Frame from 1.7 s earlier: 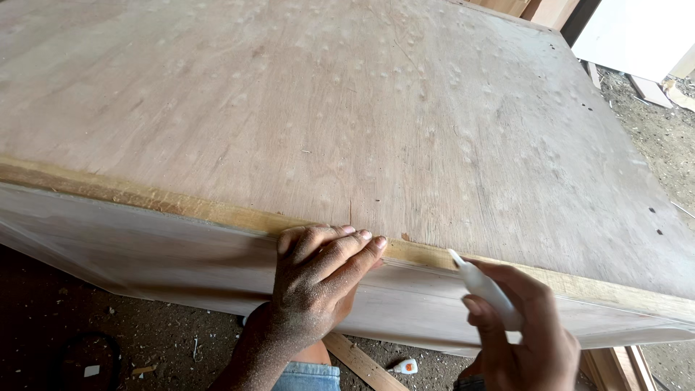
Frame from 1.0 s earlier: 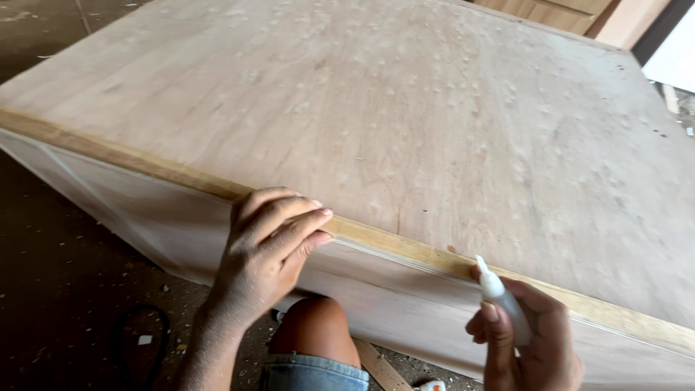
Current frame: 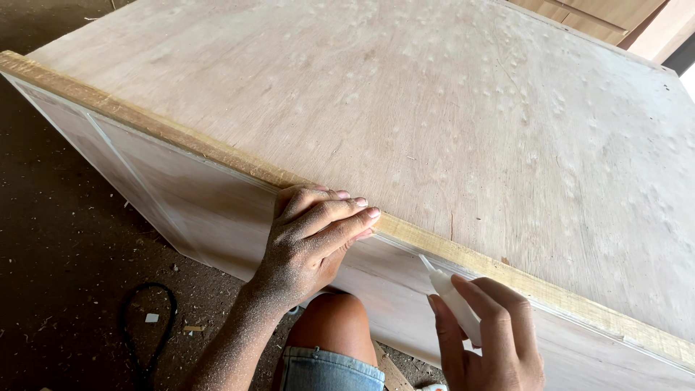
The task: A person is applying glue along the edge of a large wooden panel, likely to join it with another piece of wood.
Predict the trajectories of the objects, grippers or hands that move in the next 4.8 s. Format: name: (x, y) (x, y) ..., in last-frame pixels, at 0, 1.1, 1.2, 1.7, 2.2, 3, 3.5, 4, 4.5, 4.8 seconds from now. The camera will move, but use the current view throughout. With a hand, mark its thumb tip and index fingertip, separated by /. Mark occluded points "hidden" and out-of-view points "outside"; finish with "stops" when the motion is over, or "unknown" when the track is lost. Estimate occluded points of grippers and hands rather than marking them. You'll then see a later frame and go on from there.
small white glue bottle: (457, 304) (452, 302) (452, 303) (525, 309) (489, 289) (461, 280) (488, 296) (434, 283) (398, 273) (405, 275)
left hand: (366, 224)/(376, 214) (367, 224)/(374, 213) (366, 223)/(375, 214) (366, 224)/(378, 214) (363, 236)/(383, 216) (368, 243)/(384, 211) (335, 221)/(328, 196) (333, 212)/(330, 190) stops
right hand: (438, 294)/(455, 280) (435, 285)/(451, 282) (436, 285)/(451, 282) (514, 317)/(516, 285) (484, 291)/(485, 275) (449, 283)/(445, 269) (477, 301)/(486, 290) (413, 292)/(427, 262) (384, 280)/(401, 256) (391, 282)/(409, 259)

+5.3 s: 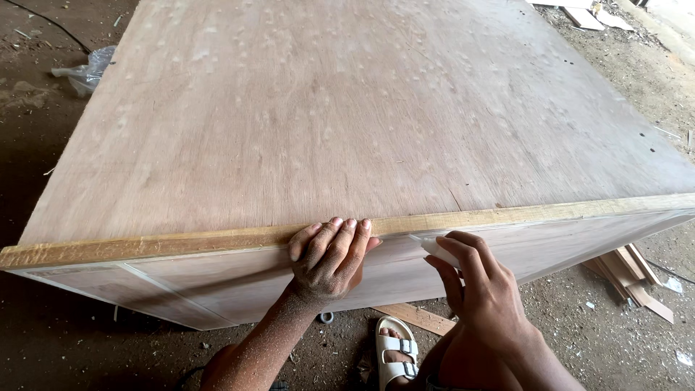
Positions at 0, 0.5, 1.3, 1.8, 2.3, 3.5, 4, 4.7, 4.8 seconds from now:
small white glue bottle: (441, 251) (437, 252) (446, 239) (447, 241) (443, 241) (350, 262) (346, 262) (340, 264) (340, 264)
left hand: (377, 239)/(368, 224) (377, 239)/(367, 225) (377, 239)/(369, 224) (271, 241)/(267, 229) (267, 243)/(265, 231) (267, 244)/(259, 233) stops
right hand: (433, 260)/(441, 240) (429, 262)/(439, 240) (437, 245)/(443, 232) (438, 245)/(445, 233) (432, 248)/(439, 232) (344, 265)/(348, 250) (341, 266)/(348, 252) (333, 267)/(343, 254) (335, 265)/(344, 254)

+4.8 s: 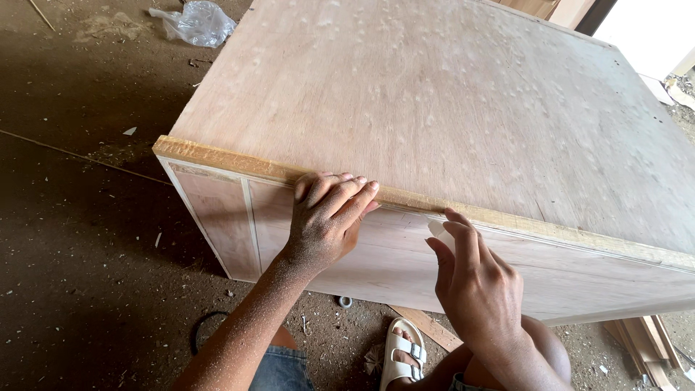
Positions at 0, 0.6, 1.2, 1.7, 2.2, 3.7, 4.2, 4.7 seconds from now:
small white glue bottle: (443, 236) (476, 236) (467, 223) (419, 230) (399, 224) (405, 238) (336, 212) (316, 203)
left hand: (377, 200)/(377, 188) (378, 199)/(379, 186) (324, 186)/(329, 179) (326, 188)/(328, 180) (322, 187)/(326, 180) (246, 172)/(240, 159) stops
right hand: (437, 236)/(449, 228) (467, 241)/(472, 223) (464, 223)/(469, 222) (406, 236)/(419, 217) (390, 229)/(402, 214) (393, 239)/(406, 225) (326, 217)/(338, 201) (310, 207)/(323, 193)

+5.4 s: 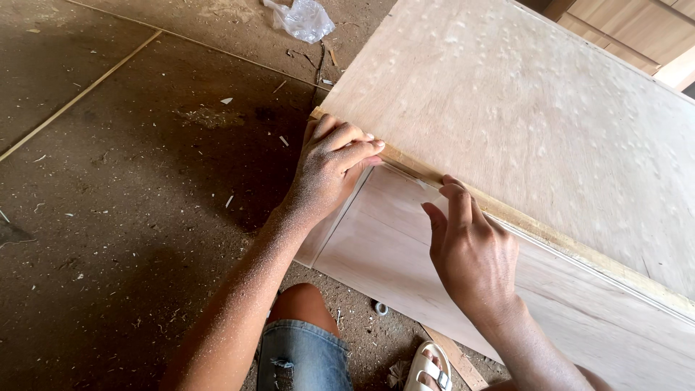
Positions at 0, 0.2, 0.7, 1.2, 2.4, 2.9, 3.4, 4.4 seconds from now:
small white glue bottle: (438, 199) (438, 199) (440, 205) (411, 188) (408, 187) (416, 173) (397, 180) (484, 256)
left hand: (383, 157)/(383, 146) (383, 156)/(383, 145) (372, 153)/(380, 148) (372, 153)/(366, 153) (310, 130)/(333, 138) (318, 133)/(341, 124) (318, 132)/(343, 127) (304, 146)/(345, 133)
right hand: (431, 203)/(446, 191) (432, 203)/(445, 185) (426, 208)/(440, 192) (393, 186)/(412, 177) (392, 187)/(411, 179) (398, 168)/(417, 161) (387, 183)/(400, 168) (479, 266)/(483, 246)

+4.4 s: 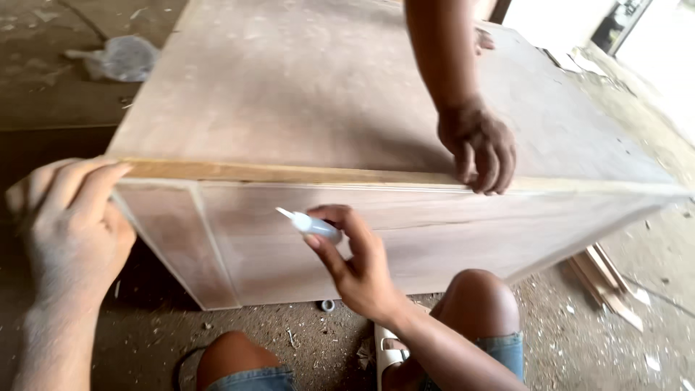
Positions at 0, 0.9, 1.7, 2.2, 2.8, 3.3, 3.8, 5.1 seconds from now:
small white glue bottle: (314, 226) (535, 256) (528, 232) (528, 224) (537, 217) (538, 216) (539, 217) (558, 216)
left hand: (86, 204)/(129, 171) (479, 189)/(485, 178) (487, 192)/(492, 182) (488, 190)/(490, 180) (490, 191)/(486, 190) (488, 190)/(487, 193) (489, 191)/(487, 193) (490, 184)/(495, 176)
right hand: (310, 237)/(312, 217) (539, 260)/(545, 251) (520, 233)/(531, 224) (518, 224)/(532, 212) (527, 217)/(536, 207) (529, 213)/(536, 206) (527, 213)/(537, 207) (561, 218)/(566, 215)

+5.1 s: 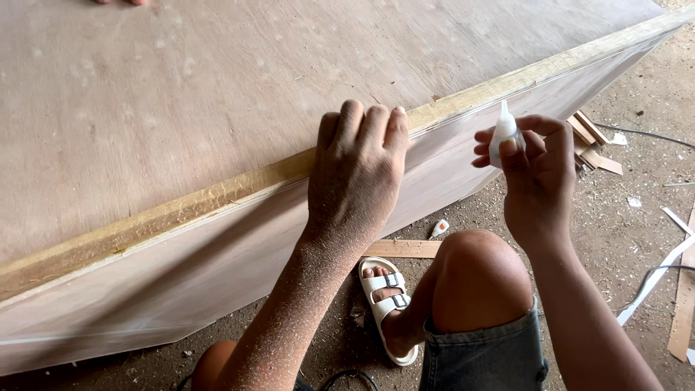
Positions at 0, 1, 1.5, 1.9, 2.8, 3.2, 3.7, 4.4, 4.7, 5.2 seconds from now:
small white glue bottle: (505, 137) (484, 135) (487, 144) (484, 144) (486, 145) (487, 151) (476, 151) (491, 143) stops
left hand: (394, 129)/(399, 112) (412, 138)/(401, 109) (405, 139)/(409, 121) (445, 177)/(413, 120) (427, 133)/(427, 118) (408, 162)/(411, 132) (410, 200)/(387, 162) (454, 179)/(418, 123) (421, 141)/(420, 127) (402, 149)/(405, 123)
right hand: (509, 141)/(516, 129) (445, 124)/(460, 110) (448, 136)/(467, 115) (447, 144)/(463, 111) (456, 137)/(454, 120) (451, 144)/(456, 122) (442, 142)/(448, 126) (457, 135)/(463, 111) (462, 137)/(464, 118) (460, 136)/(460, 113)

